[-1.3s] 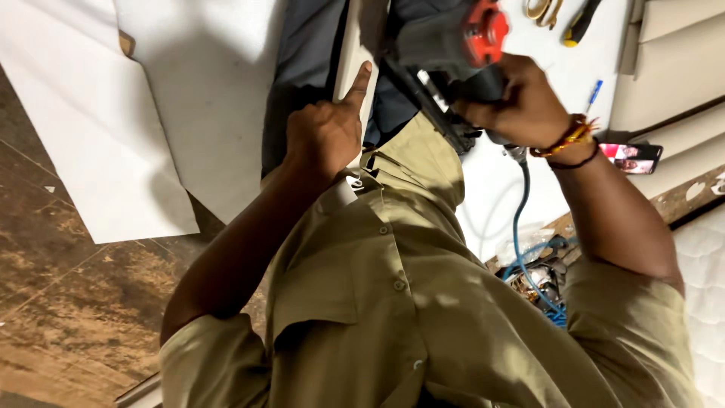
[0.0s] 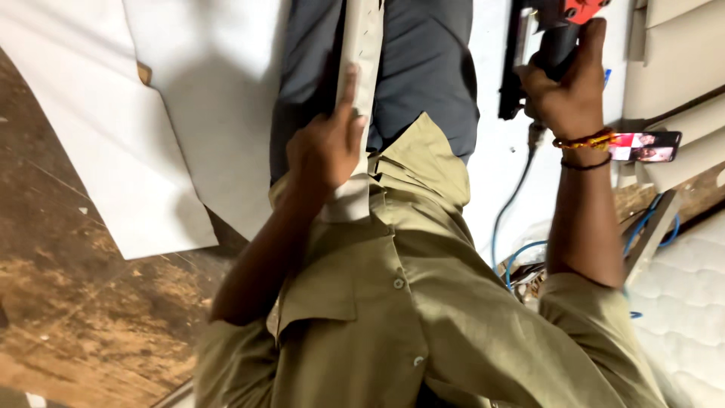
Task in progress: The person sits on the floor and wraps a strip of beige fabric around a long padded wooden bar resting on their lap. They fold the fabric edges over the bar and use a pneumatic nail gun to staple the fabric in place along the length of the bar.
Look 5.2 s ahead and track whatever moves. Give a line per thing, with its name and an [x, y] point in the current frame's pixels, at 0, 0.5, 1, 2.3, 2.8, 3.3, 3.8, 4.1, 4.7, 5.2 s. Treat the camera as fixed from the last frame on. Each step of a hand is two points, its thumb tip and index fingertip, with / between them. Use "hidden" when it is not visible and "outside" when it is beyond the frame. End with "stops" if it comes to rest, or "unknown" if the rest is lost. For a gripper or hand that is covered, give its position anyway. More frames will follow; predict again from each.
long bar wrapped in beige fabric: [359, 74] [362, 92] [357, 90] [362, 95] [357, 104] [359, 94] [360, 91] [357, 92] [365, 67] [367, 30]
grey and red pneumatic nail gun: [549, 28] [496, 67] [490, 79] [497, 76] [596, 108] [405, 130] [401, 151] [432, 115] [516, 88] [513, 103]
left hand: [354, 131]/[341, 85] [373, 182]/[334, 118] [375, 164]/[337, 95] [377, 170]/[368, 118] [366, 178]/[362, 120] [366, 176]/[360, 132] [363, 168]/[346, 155] [369, 176]/[346, 128] [355, 217]/[329, 150] [333, 231]/[318, 177]
right hand: [519, 72]/[555, 34] [494, 81]/[492, 79] [371, 106]/[364, 125] [474, 90]/[486, 83] [569, 157]/[579, 132] [432, 173]/[430, 149] [427, 191]/[419, 160] [457, 158]/[459, 129] [489, 85]/[512, 61] [358, 102]/[323, 101]

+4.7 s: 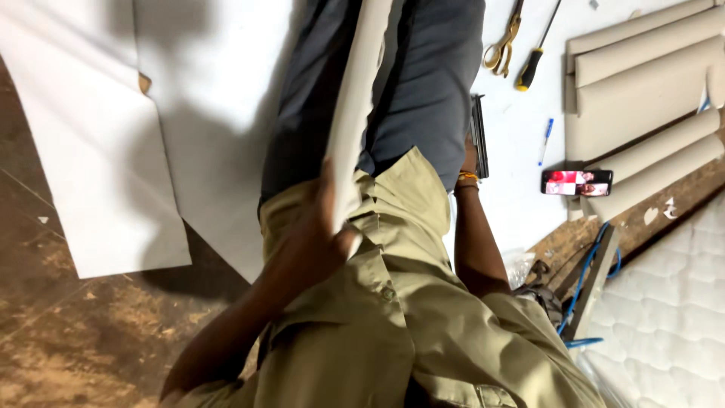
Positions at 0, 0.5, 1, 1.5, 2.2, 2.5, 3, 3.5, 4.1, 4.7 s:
long bar wrapped in beige fabric: [358, 91] [360, 64] [353, 70] outside outside outside outside outside [362, 22] [367, 14]
left hand: [341, 226]/[322, 161] [318, 242]/[308, 188] [314, 243]/[308, 188] [320, 222]/[312, 164] [482, 124]/[527, 20] [497, 132]/[533, 29] [406, 151]/[385, 68] [312, 137]/[294, 98] [310, 141]/[302, 111] [309, 142]/[293, 106]
right hand: [455, 126]/[473, 108] [347, 125]/[317, 120] [385, 4]/outside outside outside outside outside outside [412, 9]/outside [407, 11]/outside

